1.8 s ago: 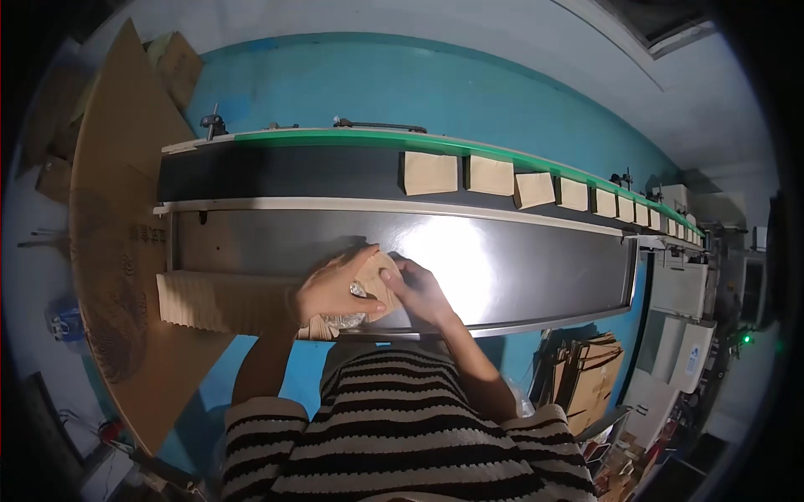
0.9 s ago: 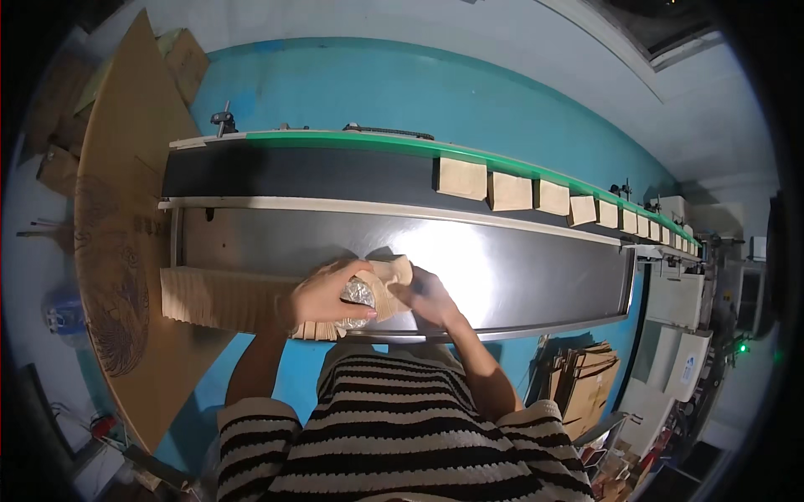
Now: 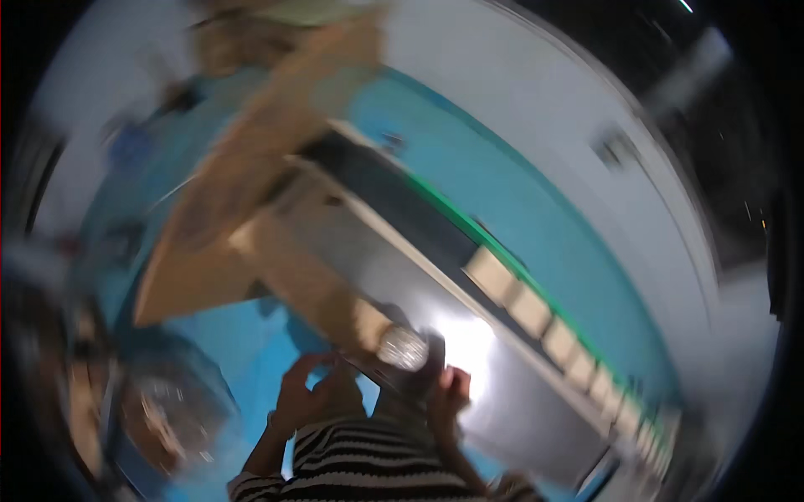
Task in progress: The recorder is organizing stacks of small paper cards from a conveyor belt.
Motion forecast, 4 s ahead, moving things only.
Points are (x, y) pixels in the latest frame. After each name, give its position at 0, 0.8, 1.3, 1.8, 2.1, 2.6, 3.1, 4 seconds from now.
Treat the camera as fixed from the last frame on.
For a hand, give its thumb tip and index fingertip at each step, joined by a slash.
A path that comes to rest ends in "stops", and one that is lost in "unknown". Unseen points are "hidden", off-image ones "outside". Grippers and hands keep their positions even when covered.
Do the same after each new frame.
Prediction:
silver foil-wrapped cylindrical weight: hidden (93, 305) (99, 375) (93, 409) stops
brown tape-wrapped cylindrical weight: hidden (84, 349) (84, 349) (84, 349) (86, 354) (104, 370) stops
long row of tan paper cards: hidden (80, 389) (80, 389) (80, 389) (80, 389) (84, 396) (86, 389) (89, 354)
left hand: (338, 376)/(331, 352) (109, 385)/(95, 384) (107, 411)/(95, 402) (81, 402)/(79, 399) (98, 369)/(80, 362) (81, 421)/(80, 420) (81, 405)/(84, 411) (87, 373)/(87, 377)
right hand: (443, 368)/(442, 370) (100, 308)/(80, 285) (111, 385)/(94, 366) (107, 418)/(88, 399) (96, 361)/(81, 341) (88, 366)/(99, 358) (90, 365)/(100, 352) (102, 331)/(112, 311)

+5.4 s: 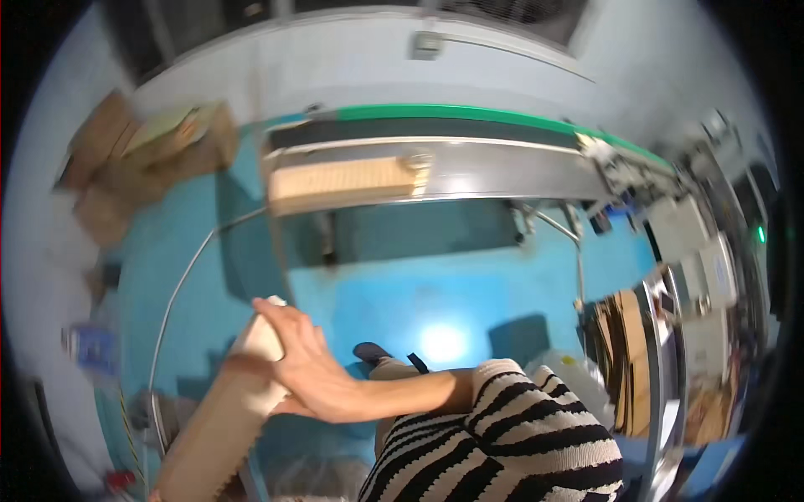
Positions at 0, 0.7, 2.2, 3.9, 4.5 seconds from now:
long row of tan paper cards: (226, 408) (503, 184) (506, 161) (495, 162) (492, 162)
small stack of tan cards: hidden hidden (550, 104) (579, 97) (579, 97)
small stack of tan cards: hidden hidden hidden (540, 101) (576, 84)
left hand: (169, 468)/(137, 462) (487, 180)/(465, 167) (532, 162)/(525, 148) (523, 163)/(514, 148) (520, 164)/(511, 149)
right hand: (278, 409)/(235, 364) (543, 179)/(541, 162) (526, 159)/(521, 168) (529, 163)/(525, 169) (527, 148)/(523, 157)

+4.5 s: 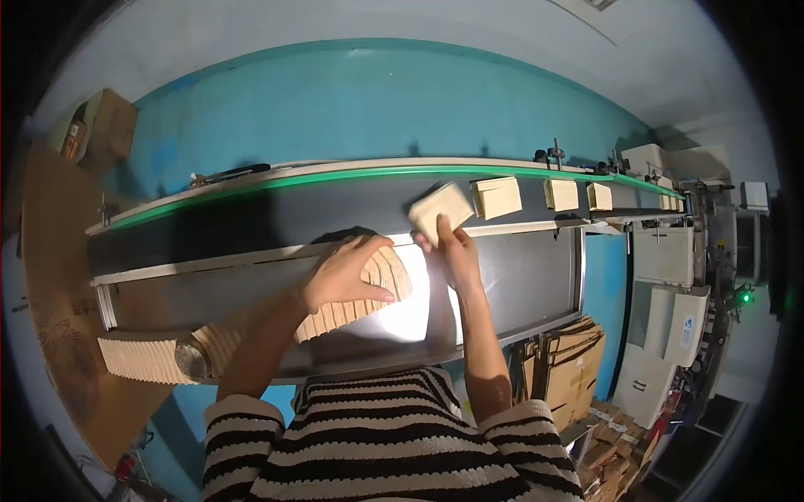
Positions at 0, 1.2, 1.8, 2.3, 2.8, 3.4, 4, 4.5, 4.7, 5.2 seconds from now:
long row of tan paper cards: (324, 314) (315, 319) (315, 319) (317, 319) (310, 323) (303, 326) (293, 314) (293, 316) (281, 316) (281, 309)
small stack of tan cards: (440, 211) (555, 205) (555, 205) (555, 205) (555, 205) (555, 205) hidden hidden hidden hidden
small stack of tan cards: hidden (379, 274) (405, 212) (422, 202) (499, 209) stops
small stack of tan cards: hidden hidden (394, 272) (405, 279) (376, 282) (425, 218) stops
small stack of tan cards: hidden hidden hidden hidden hidden (353, 287) (384, 218) stops
small stack of tan cards: hidden hidden hidden hidden hidden hidden (349, 276) (401, 203) stops
small stack of tan cards: hidden hidden hidden hidden hidden hidden hidden (363, 265) (351, 266) (425, 194)
left hand: (389, 301)/(391, 246) (378, 304)/(379, 236) (374, 301)/(373, 248) (372, 302)/(371, 249) (365, 308)/(366, 249) (355, 312)/(356, 258) (349, 301)/(348, 254) (337, 304)/(341, 252) (322, 304)/(322, 260) (324, 300)/(321, 249)
right hand: (439, 222)/(430, 229) (382, 273)/(397, 259) (430, 221)/(422, 219) (424, 210)/(414, 216) (381, 263)/(388, 260) (379, 271)/(381, 269) (371, 273)/(374, 269) (360, 263)/(360, 264) (350, 265)/(352, 266) (325, 270)/(339, 266)

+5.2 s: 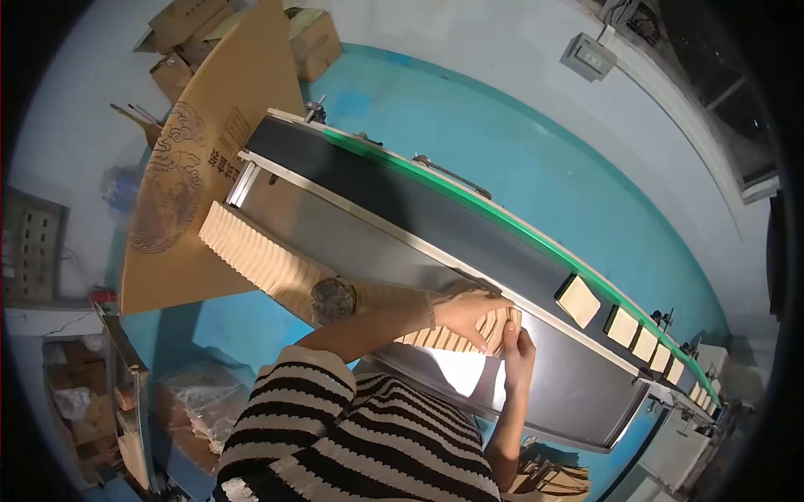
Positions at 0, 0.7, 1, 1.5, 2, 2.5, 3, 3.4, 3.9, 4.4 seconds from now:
long row of tan paper cards: (437, 329) (427, 319) (414, 314) (388, 300) (366, 283) (343, 274) (327, 264) (320, 257) (307, 244) (295, 243)
small stack of tan cards: (513, 324) (535, 294) (560, 290) (560, 290) (560, 290) (560, 290) (560, 290) (560, 290) hidden hidden
small stack of tan cards: hidden hidden (479, 301) (526, 271) stops
small stack of tan cards: hidden hidden hidden (445, 286) (429, 276) (469, 239) stops
small stack of tan cards: hidden hidden hidden hidden hidden (401, 267) (437, 226) stops
small stack of tan cards: hidden hidden hidden hidden hidden hidden (360, 238) (356, 238) (384, 205) (384, 205)
small stack of tan cards: hidden hidden hidden hidden hidden hidden hidden hidden (333, 224) (346, 191)
left hand: (483, 348)/(508, 306) (466, 330)/(483, 295) (448, 326)/(470, 283) (418, 310)/(442, 274) (397, 293)/(414, 260) (373, 282)/(392, 253) (352, 270)/(373, 240) (341, 262)/(358, 235) (322, 251)/(338, 228) (313, 246)/(326, 226)
right hand: (503, 325)/(503, 327) (525, 306)/(510, 306) (472, 304)/(468, 304) (441, 292)/(444, 291) (433, 282)/(438, 283) (407, 273)/(409, 278) (371, 251)/(380, 256) (369, 251)/(378, 255) (338, 241)/(352, 243) (319, 233)/(339, 235)

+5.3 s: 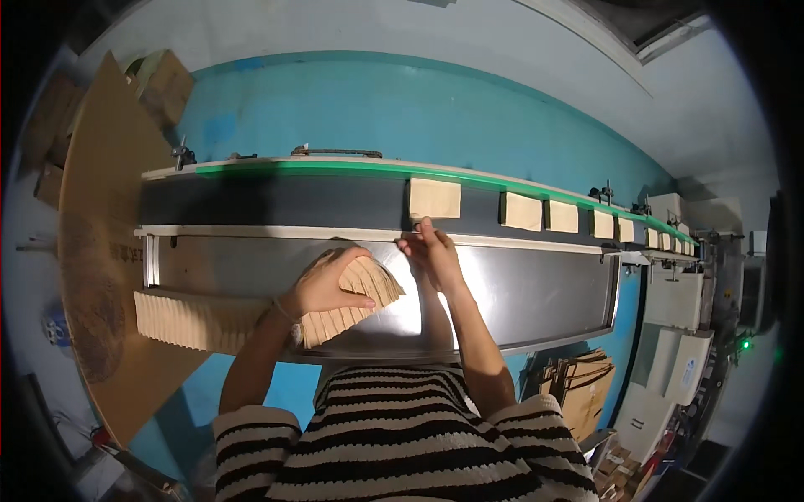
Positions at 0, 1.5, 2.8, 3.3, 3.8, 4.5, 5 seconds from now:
long row of tan paper cards: (349, 307) (321, 297) (300, 292) (289, 292) (276, 292) (262, 293) (257, 293)
small stack of tan cards: hidden hidden hidden (281, 264) (288, 218) stops
small stack of tan cards: hidden hidden hidden hidden (285, 277) (307, 211) (307, 211)
small stack of tan cards: hidden hidden hidden hidden hidden (247, 274) (264, 229)
left hand: (371, 307)/(368, 258) (333, 304)/(331, 265) (304, 300)/(305, 265) (290, 302)/(293, 265) (277, 301)/(280, 266) (268, 299)/(269, 267) (258, 298)/(260, 276)
right hand: (423, 222)/(412, 231) (356, 266)/(363, 259) (351, 228)/(350, 231) (311, 282)/(319, 274) (283, 283)/(295, 278) (273, 285)/(293, 276) (295, 230)/(297, 237)

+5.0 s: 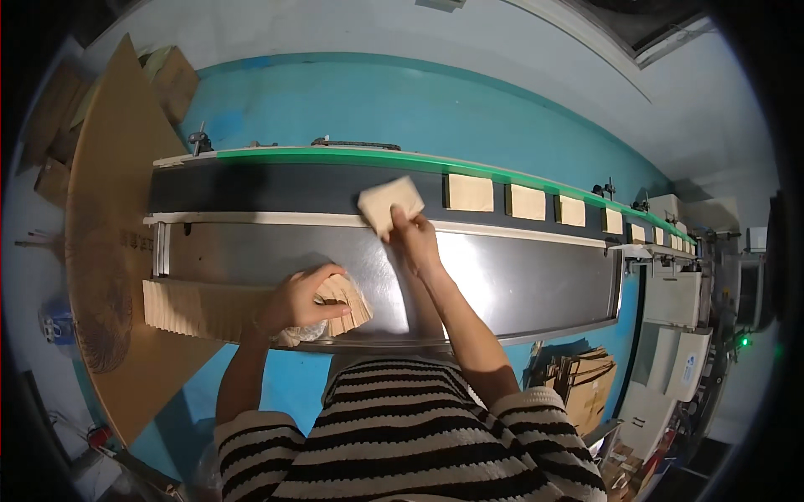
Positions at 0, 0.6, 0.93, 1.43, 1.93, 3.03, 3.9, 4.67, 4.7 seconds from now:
long row of tan paper cards: (343, 304) (331, 304) (329, 301) (326, 312) (321, 307) hidden hidden hidden hidden
small stack of tan cards: (391, 205) (574, 210) (574, 210) hidden hidden hidden hidden hidden hidden
small stack of tan cards: hidden (440, 286) (549, 198) (549, 198) (549, 198) hidden hidden hidden hidden
left hand: (349, 313)/(344, 276) (323, 323)/(321, 277) (315, 322)/(315, 280) (314, 335)/(315, 276) (334, 357)/(310, 334) (343, 213)/(338, 189) unknown
right hand: (396, 209)/(389, 218) (350, 283)/(353, 270) (346, 219)/(340, 238) (329, 289)/(339, 282) (323, 291)/(328, 284) (365, 280)/(361, 285) outside outside outside

